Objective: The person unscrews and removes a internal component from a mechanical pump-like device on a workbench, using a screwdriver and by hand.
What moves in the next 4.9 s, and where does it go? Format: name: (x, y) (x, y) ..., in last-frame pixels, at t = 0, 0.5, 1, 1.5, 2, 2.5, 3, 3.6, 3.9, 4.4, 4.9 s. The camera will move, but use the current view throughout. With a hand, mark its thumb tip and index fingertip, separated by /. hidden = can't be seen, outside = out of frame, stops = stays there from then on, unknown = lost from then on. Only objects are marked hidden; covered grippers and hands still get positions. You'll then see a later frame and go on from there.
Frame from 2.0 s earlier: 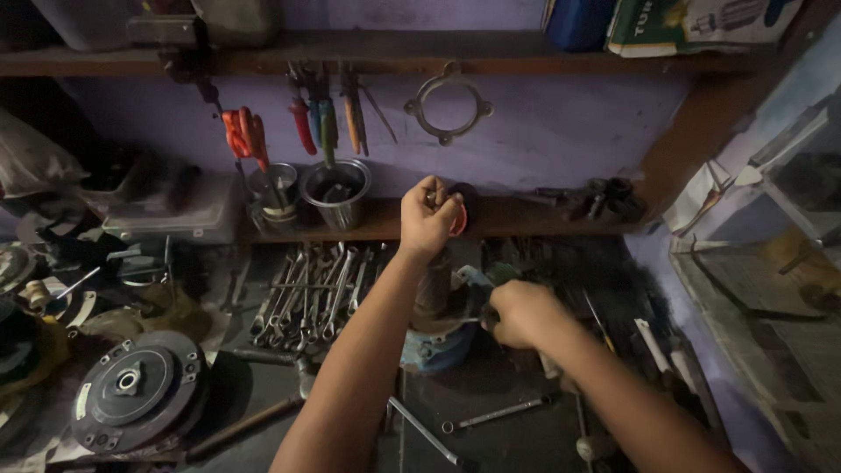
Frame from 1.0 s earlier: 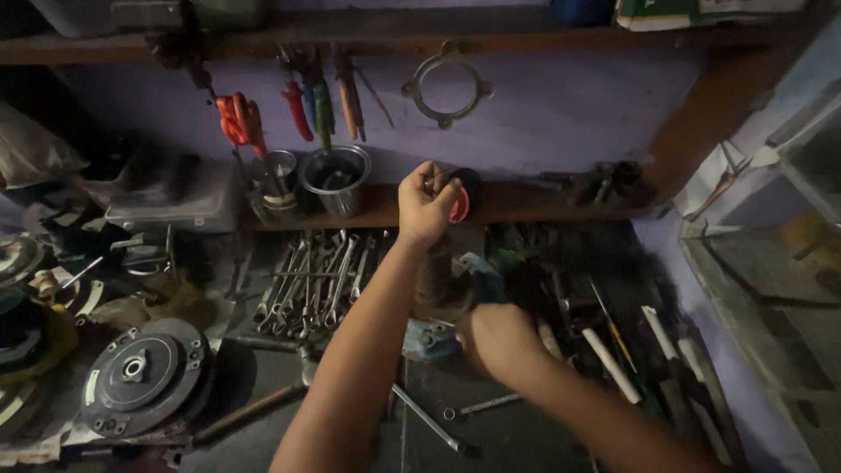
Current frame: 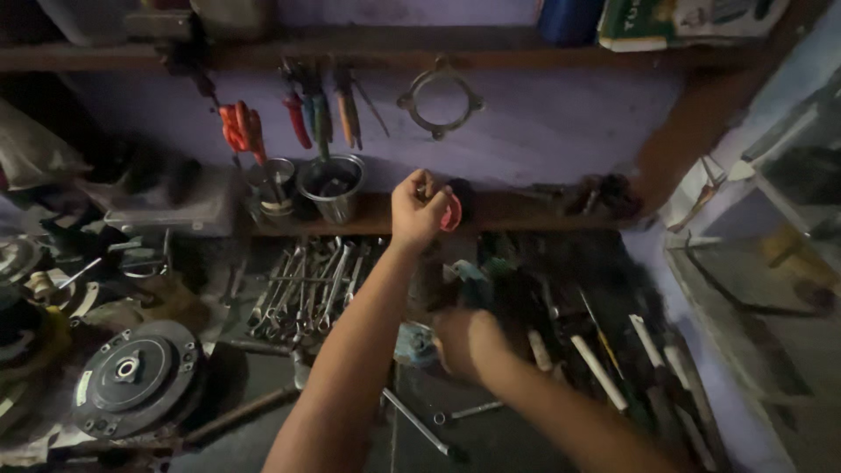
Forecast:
screwdriver with a steel shaft: (435, 330) (441, 331) (444, 321) (461, 328) (480, 319) (466, 321) (466, 333) (466, 316) (478, 314) (436, 315) (430, 314)
right hand: (449, 347)/(446, 340) (448, 342)/(449, 332) (456, 335)/(459, 333) (472, 338)/(486, 344) (482, 326)/(496, 326) (483, 339)/(463, 320) (466, 336)/(464, 331) (476, 322)/(476, 320) (479, 323)/(468, 316) (444, 325)/(449, 325) (439, 327)/(438, 319)

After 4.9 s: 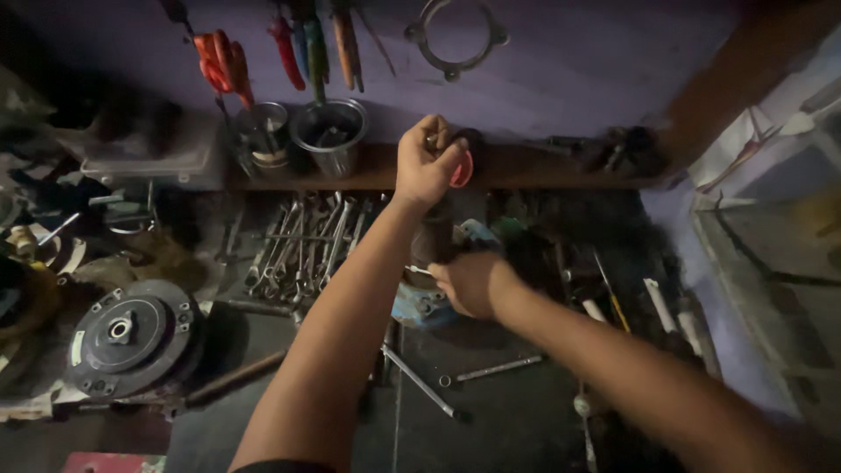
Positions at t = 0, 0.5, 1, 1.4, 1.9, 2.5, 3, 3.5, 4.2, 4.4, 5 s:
screwdriver with a steel shaft: (434, 273) (486, 264) (487, 275) (460, 282) (420, 272) (431, 292) (429, 287) (429, 283) (467, 246) (470, 275) (469, 252)
right hand: (443, 287)/(441, 278) (501, 273)/(488, 265) (484, 287)/(494, 284) (464, 291)/(460, 284) (429, 294)/(428, 288) (443, 319)/(440, 295) (435, 303)/(435, 296) (435, 310)/(435, 294) (477, 269)/(477, 263) (480, 290)/(480, 285) (480, 269)/(482, 267)

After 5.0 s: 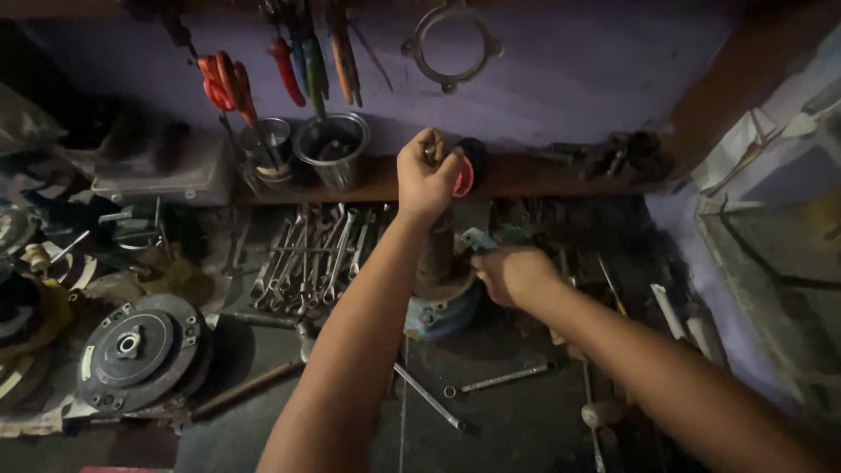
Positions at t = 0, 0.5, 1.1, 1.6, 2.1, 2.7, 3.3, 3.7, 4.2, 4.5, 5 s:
screwdriver with a steel shaft: (473, 260) (460, 249) (466, 247) (484, 258) (498, 245) (493, 258) (480, 269) (486, 274) (495, 267) (495, 249) (487, 247)
right hand: (484, 277)/(487, 275) (473, 270)/(475, 268) (472, 272)/(478, 269) (488, 270)/(488, 253) (513, 206)/(515, 206) (527, 213)/(522, 238) (517, 225)/(512, 248) (531, 235)/(522, 253) (534, 233)/(527, 254) (530, 210)/(514, 216) (514, 202)/(499, 216)

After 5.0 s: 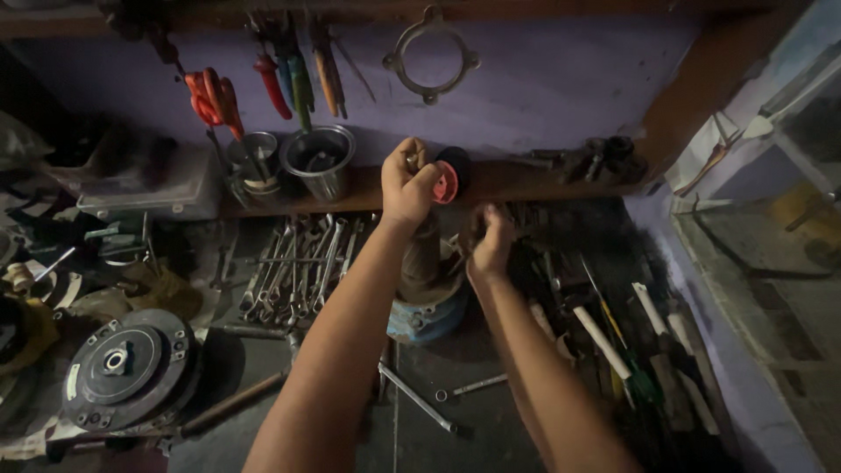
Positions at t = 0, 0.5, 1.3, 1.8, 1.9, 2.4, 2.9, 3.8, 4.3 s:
right hand: (494, 208)/(480, 222) (480, 205)/(469, 208) (536, 198)/(514, 212) (511, 192)/(495, 205) (503, 199)/(488, 210) (521, 227)/(498, 234) (529, 226)/(504, 228) (484, 210)/(475, 220) (508, 216)/(487, 232)

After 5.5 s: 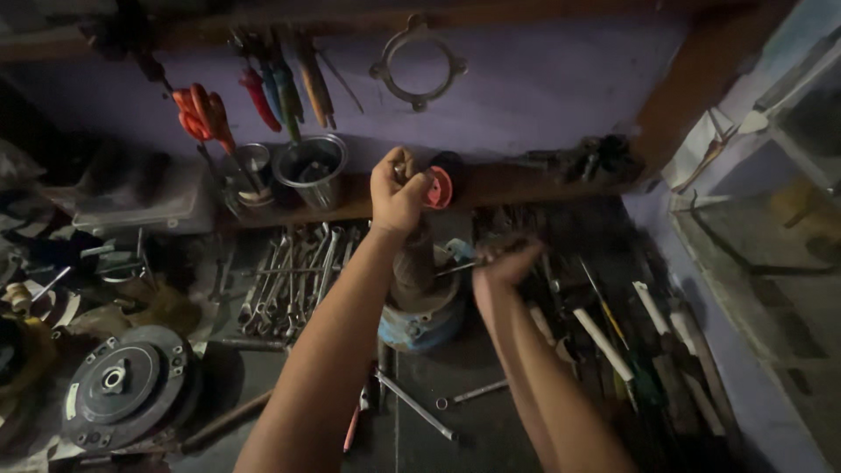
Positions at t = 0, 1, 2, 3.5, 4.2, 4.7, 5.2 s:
screwdriver with a steel shaft: (477, 261) (482, 267) (453, 299) (482, 243) (472, 250) (460, 259) (484, 249)
right hand: (541, 232)/(513, 244) (515, 242)/(506, 258) (449, 310)/(461, 315) (506, 214)/(497, 227) (482, 212)/(482, 241) (458, 218)/(458, 241) (501, 210)/(498, 240)

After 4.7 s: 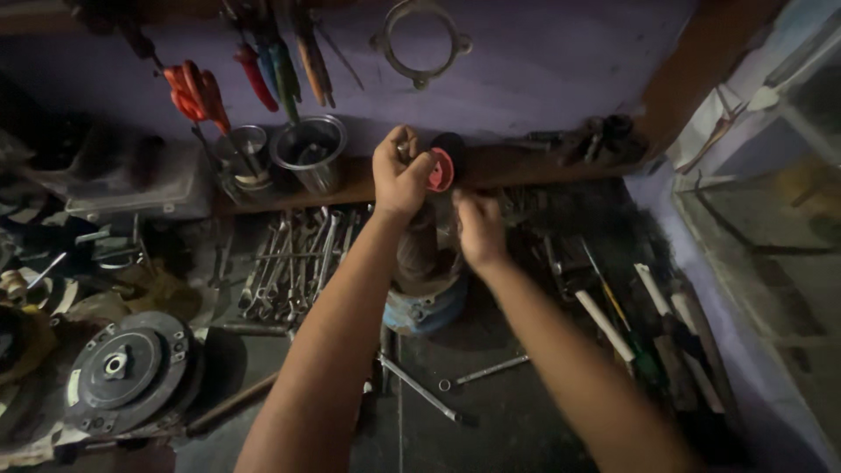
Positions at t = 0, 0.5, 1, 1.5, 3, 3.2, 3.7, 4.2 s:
screwdriver with a steel shaft: (461, 239) (486, 229) (427, 280) (425, 283) (399, 286) (391, 290) (426, 270) (456, 252)
right hand: (459, 198)/(459, 221) (502, 190)/(499, 220) (471, 250)/(456, 282) (463, 255)/(458, 283) (403, 285)/(408, 309) (393, 291)/(400, 311) (342, 269)/(348, 285) (479, 237)/(479, 263)

